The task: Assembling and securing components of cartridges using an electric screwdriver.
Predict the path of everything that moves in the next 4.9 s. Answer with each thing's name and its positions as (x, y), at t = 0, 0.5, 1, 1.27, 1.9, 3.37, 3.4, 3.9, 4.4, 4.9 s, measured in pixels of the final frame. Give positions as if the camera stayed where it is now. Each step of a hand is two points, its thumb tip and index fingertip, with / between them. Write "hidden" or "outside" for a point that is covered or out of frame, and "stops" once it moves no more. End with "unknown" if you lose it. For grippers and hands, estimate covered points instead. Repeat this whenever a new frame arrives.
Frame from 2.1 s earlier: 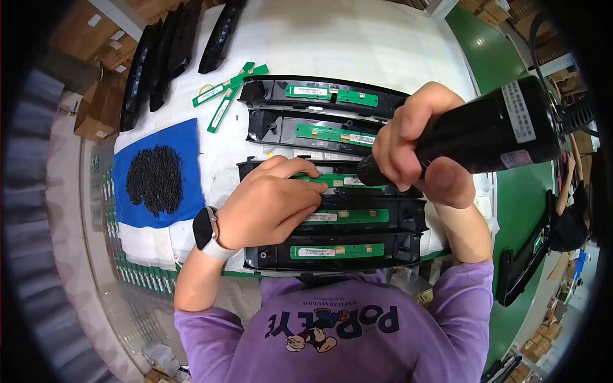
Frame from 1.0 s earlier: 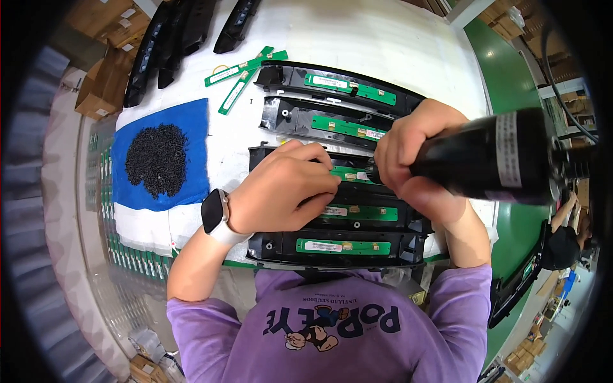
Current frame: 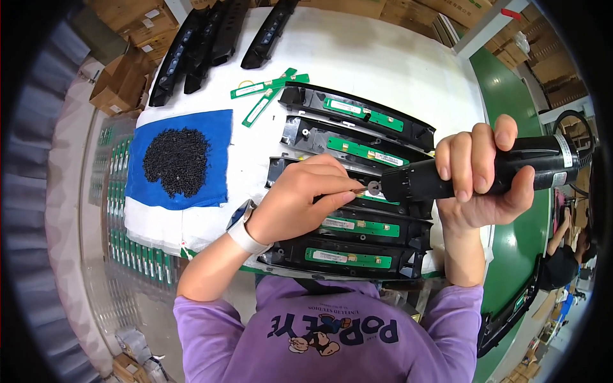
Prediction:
black electric screwdriver: (484, 169) (475, 174) (454, 136) (446, 144) (429, 135) (483, 191) (481, 189) (404, 117) (386, 116) (377, 125)
left hand: (348, 196)/(358, 188) (349, 200)/(354, 193) (315, 199)/(318, 143) (181, 157)/(159, 152) (165, 153)/(162, 151) (314, 168)/(329, 169) (313, 168)/(329, 168) (279, 179)/(282, 172) (278, 171)/(285, 164) (284, 172)/(291, 166)
right hand: (540, 177)/(507, 134) (529, 182)/(495, 139) (468, 118)/(437, 103) (407, 157)/(397, 127) (358, 164)/(374, 142) (538, 227)/(510, 144) (539, 228)/(512, 145) (342, 148)/(336, 110) (306, 155)/(321, 124) (294, 177)/(309, 143)

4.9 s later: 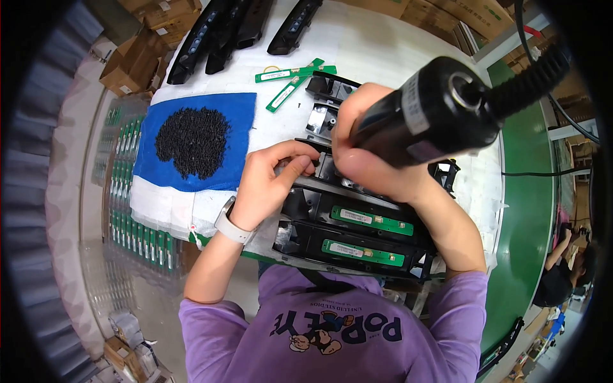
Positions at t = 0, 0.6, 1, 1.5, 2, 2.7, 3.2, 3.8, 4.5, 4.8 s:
black electric screwdriver: (417, 120) (483, 180) (482, 187) (511, 185) (518, 188) (510, 179) (535, 239) (523, 239) (511, 225) (501, 216)
left hand: (306, 160)/(313, 155) (347, 206)/(352, 194) (350, 203)/(353, 190) (276, 149)/(259, 122) (183, 133)/(176, 137) (235, 115)/(232, 126) (392, 192)/(389, 193) (387, 201)/(393, 200) (369, 213)/(373, 206) (360, 217)/(361, 214)
right hand: (331, 161)/(347, 129) (548, 190)/(523, 142) (547, 176)/(526, 131) (530, 185)/(509, 151) (489, 192)/(487, 166) (460, 183)/(467, 177) (547, 268)/(551, 213) (546, 271)/(547, 224) (487, 245)/(483, 193) (456, 252)/(459, 209)

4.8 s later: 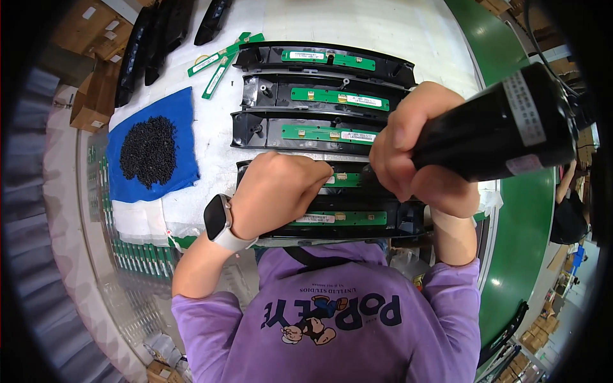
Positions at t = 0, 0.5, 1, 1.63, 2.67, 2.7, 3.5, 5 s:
black electric screwdriver: (479, 136) (468, 162) (486, 147) (482, 211) (441, 262) (439, 261) (466, 244) (460, 257)
left hand: (322, 180)/(323, 176) (321, 178)/(321, 178) (324, 179)/(326, 177) (329, 230)/(340, 204) (325, 241)/(333, 213) (325, 240)/(333, 212) (337, 227)/(327, 210) (317, 237)/(323, 226)
right hand: (417, 200)/(415, 140) (381, 216)/(393, 163) (562, 161)/(528, 106) (547, 235)/(525, 180) (424, 318)/(424, 252) (422, 317)/(421, 253) (493, 306)/(477, 215) (529, 316)/(535, 248)

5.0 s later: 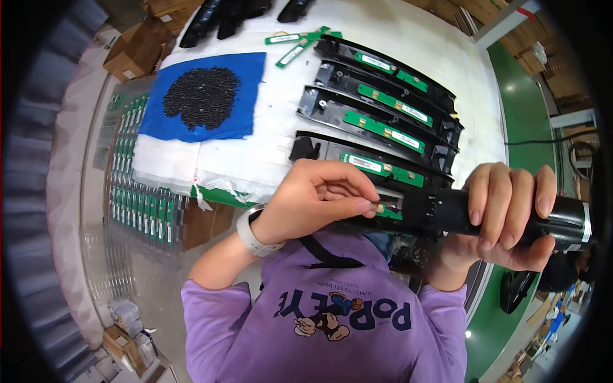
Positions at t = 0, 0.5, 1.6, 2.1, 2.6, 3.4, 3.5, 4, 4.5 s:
black electric screwdriver: (498, 215) (498, 175) (465, 191) (506, 199) (499, 204) (489, 209) (491, 207) (490, 202) (485, 200)
small black screw: hidden hidden hidden hidden (356, 179) (349, 182) (348, 180) (351, 181) (351, 198)
left hand: (366, 209)/(373, 200) (325, 143)/(318, 99) (218, 86)/(223, 86) (326, 150)/(337, 163) (345, 174)/(352, 175) (339, 181)/(347, 176) (338, 181)/(347, 175) (341, 186)/(350, 175) (343, 198)/(346, 195)
right hand: (551, 259)/(548, 203) (528, 188)/(501, 136) (369, 202)/(391, 169) (575, 271)/(581, 194) (568, 262)/(569, 189) (558, 258)/(556, 188) (559, 260)/(555, 191) (558, 248)/(553, 182) (529, 245)/(516, 173)

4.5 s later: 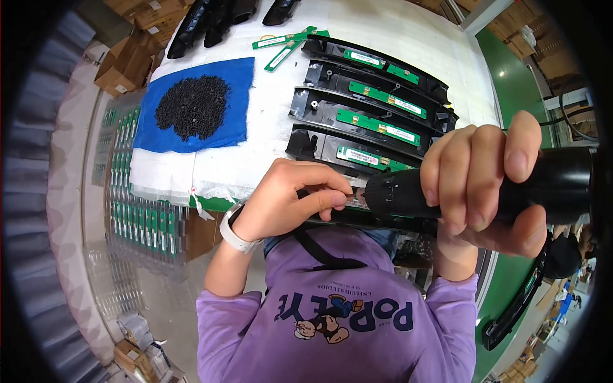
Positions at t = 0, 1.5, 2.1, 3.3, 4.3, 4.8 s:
black electric screwdriver: (484, 189) (436, 95) (420, 87) (469, 187) (442, 264) (423, 270)
left hand: (341, 197)/(344, 193) (308, 160)/(305, 153) (318, 160)/(315, 155) (343, 194)/(341, 186) (297, 155)/(280, 110) (187, 108)/(180, 108)
right hand: (532, 232)/(514, 158) (407, 102)/(383, 64) (341, 110)/(365, 92) (545, 213)/(533, 166) (457, 321)/(456, 294) (408, 333)/(419, 300)

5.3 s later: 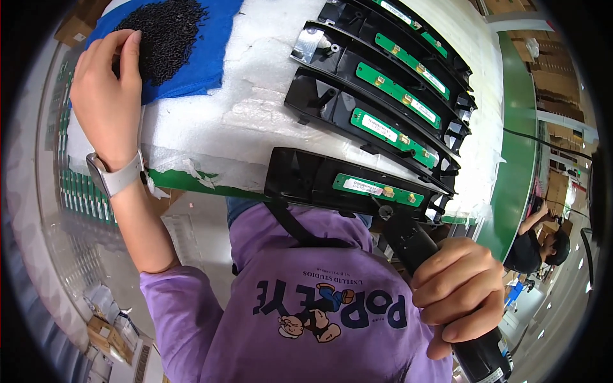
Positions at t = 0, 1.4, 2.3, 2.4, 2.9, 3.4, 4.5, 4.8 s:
black electric screwdriver: (448, 292) (503, 256) (503, 261) (503, 258) (540, 229) (543, 226) (547, 219) (528, 254)
left hand: (137, 36)/(131, 34) (348, 201)/(356, 190) (354, 184)/(364, 182) (353, 176)/(363, 172) (323, 114)/(322, 98) (332, 89)/(331, 80) (339, 97)/(332, 97) (353, 154)/(359, 144)
right hand: (425, 358)/(449, 333) (537, 321)/(549, 282) (518, 329)/(536, 292) (520, 323)/(538, 286) (529, 261)/(547, 211) (525, 249)/(542, 201) (534, 217)/(530, 185) (542, 308)/(557, 269)

